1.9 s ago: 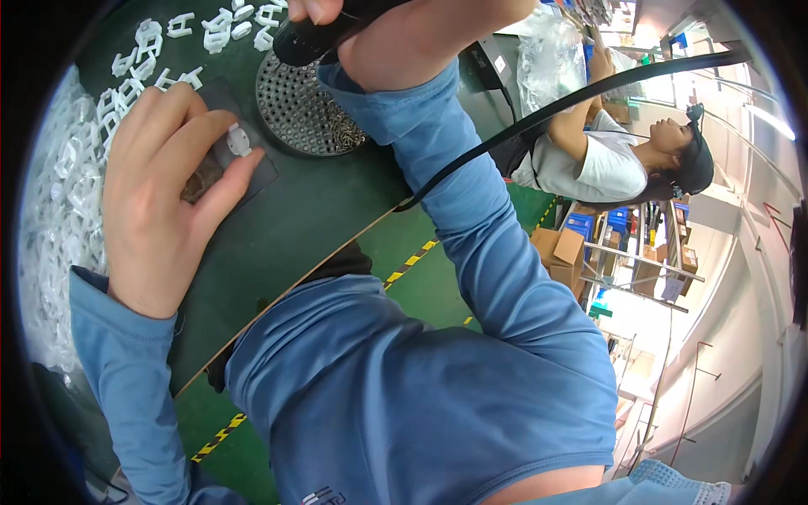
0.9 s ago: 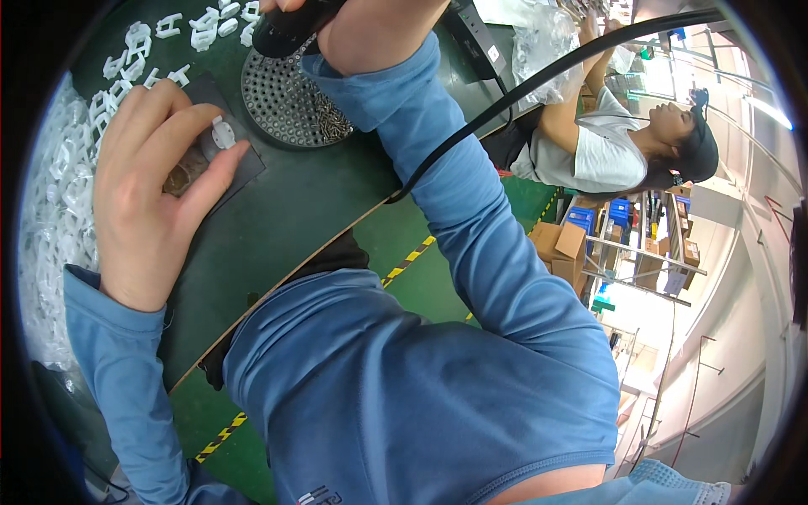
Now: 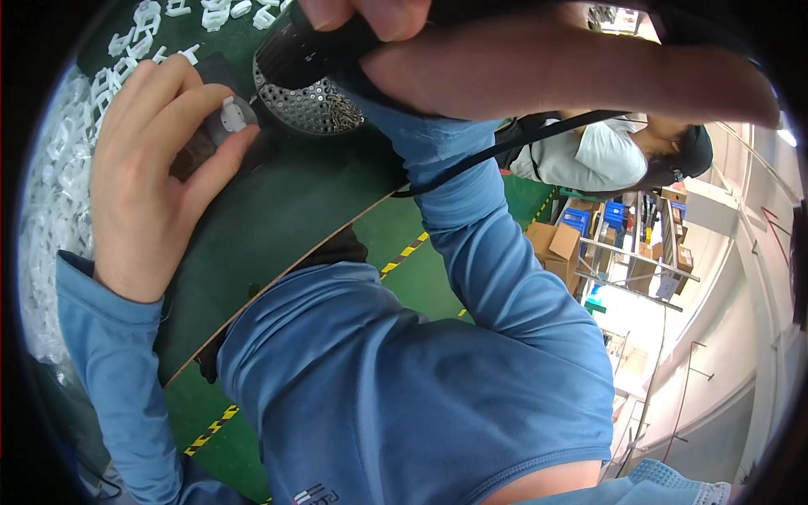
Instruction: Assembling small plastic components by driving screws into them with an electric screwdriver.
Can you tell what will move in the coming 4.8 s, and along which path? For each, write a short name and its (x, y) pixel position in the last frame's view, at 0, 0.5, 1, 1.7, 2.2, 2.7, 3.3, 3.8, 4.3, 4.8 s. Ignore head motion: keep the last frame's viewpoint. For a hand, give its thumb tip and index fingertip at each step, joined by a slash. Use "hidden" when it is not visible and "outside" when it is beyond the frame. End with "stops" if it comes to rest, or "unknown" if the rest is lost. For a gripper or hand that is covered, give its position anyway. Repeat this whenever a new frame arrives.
black electric screwdriver: hidden hidden hidden hidden hidden hidden hidden (353, 44) (521, 31) outside
white plastic clip assembly: (232, 116) (231, 114) (230, 118) (234, 118) (231, 114) (243, 108) (234, 111) (229, 112) (239, 110) (251, 107)
left hand: (218, 136)/(209, 97) (211, 134)/(201, 95) (216, 141)/(212, 87) (223, 131)/(224, 97) (219, 134)/(210, 90) (219, 133)/(212, 93) (217, 134)/(213, 91) (214, 132)/(214, 88) (222, 134)/(213, 97) (231, 134)/(227, 91)

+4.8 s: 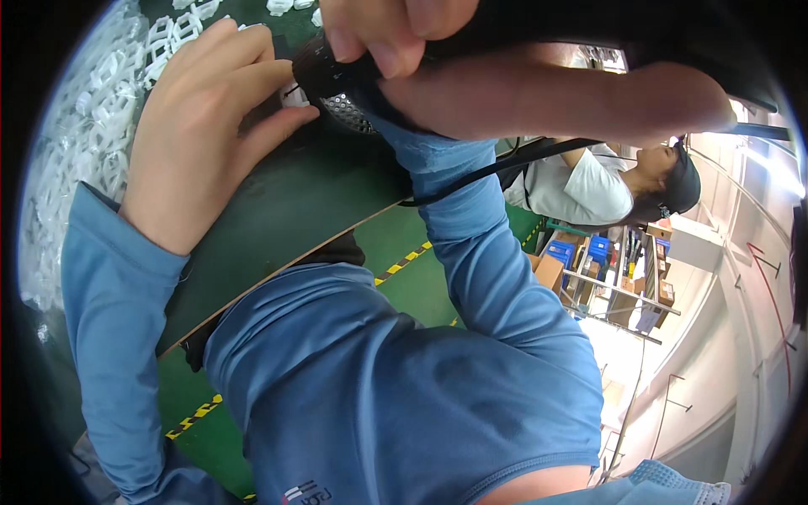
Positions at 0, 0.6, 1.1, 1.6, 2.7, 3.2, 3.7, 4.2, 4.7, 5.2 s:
black electric screwdriver: (492, 28) (480, 15) (518, 27) outside outside stops
white plastic bracket: hidden hidden hidden hidden (162, 33) (187, 23) (181, 22) (185, 14) (190, 19) (218, 39)
small white plastic insert: hidden hidden hidden hidden hidden hidden hidden (279, 114) (275, 100) (283, 98)
left hand: (270, 117)/(277, 75) (286, 110)/(283, 81) (286, 116)/(274, 87) unknown

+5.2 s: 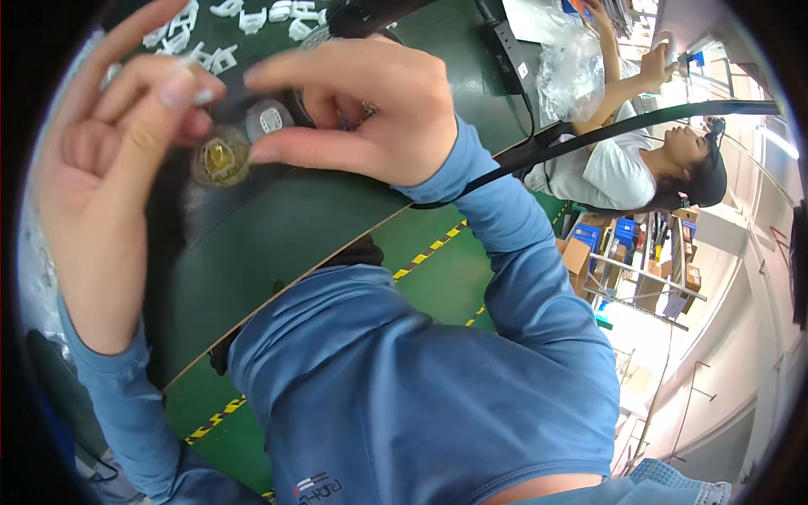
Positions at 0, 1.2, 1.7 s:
white plastic bracket: (192, 73) (285, 117) (269, 119)
left hand: (176, 87)/(184, 29) (255, 145)/(263, 87) (263, 138)/(258, 99)
right hand: (275, 151)/(260, 96) (506, 42)/(539, 30) unknown

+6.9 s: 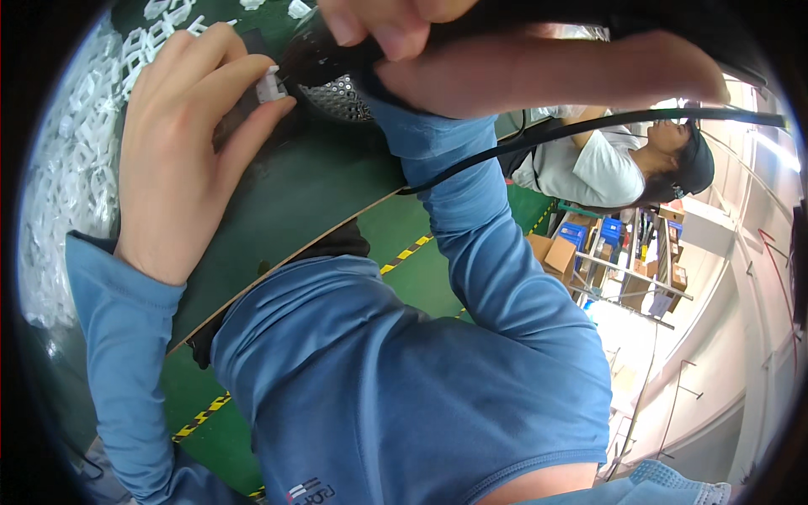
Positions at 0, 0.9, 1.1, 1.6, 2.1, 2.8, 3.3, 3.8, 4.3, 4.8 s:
black electric screwdriver: hidden (400, 30) (411, 25) (562, 13) (578, 4) outside (553, 25) outside outside outside
small white plastic insert: (269, 88) (253, 93) (254, 92) (277, 87) (282, 85) (284, 83) (260, 83) hidden hidden hidden
left hand: (249, 108)/(243, 71) (236, 111)/(240, 69) (236, 110)/(239, 67) (267, 105)/(251, 75) (276, 100)/(261, 68) (271, 101)/(272, 69) (234, 91)/(238, 62) unknown

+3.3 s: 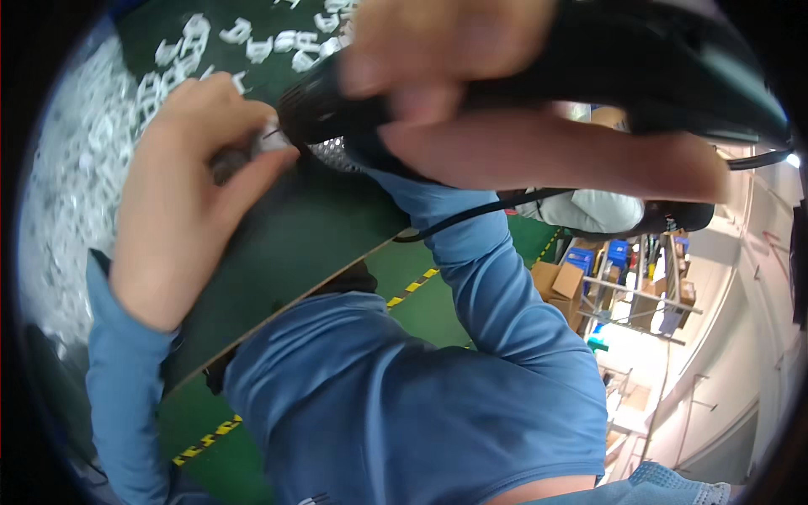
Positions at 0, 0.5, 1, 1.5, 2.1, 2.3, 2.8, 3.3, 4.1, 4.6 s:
black electric screwdriver: (543, 69) (386, 13) outside outside outside outside outside outside outside hidden
small white plastic insert: hidden hidden hidden hidden hidden (210, 24) (269, 144) (259, 146) (271, 151) (271, 151)
white plastic bracket: hidden hidden hidden hidden hidden hidden hidden hidden (262, 126) (284, 142)
left hand: (249, 146)/(252, 118) outside (262, 1)/outside (123, 81)/(117, 87) (131, 82)/(124, 88) (111, 95)/(107, 94) unknown
right hand: (700, 153)/outside outside unknown

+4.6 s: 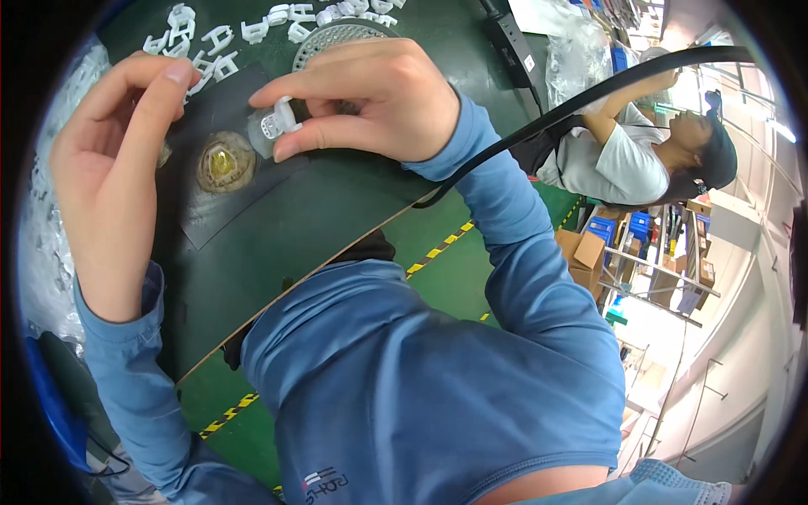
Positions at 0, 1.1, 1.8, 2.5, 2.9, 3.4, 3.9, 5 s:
black electric screwdriver: hidden hidden (344, 25) (456, 33) (443, 35) (482, 26) (453, 31) (387, 26)
white plastic bracket: (285, 115) (269, 125) (268, 122) (277, 122) (278, 119) (283, 116) (276, 118) (275, 119)
left hand: (174, 79)/(185, 75) (274, 142)/(260, 109) (272, 142)/(257, 108) (274, 134)/(253, 112) (271, 134)/(256, 104) (267, 136)/(261, 104) (270, 135)/(258, 105) (274, 137)/(260, 100)

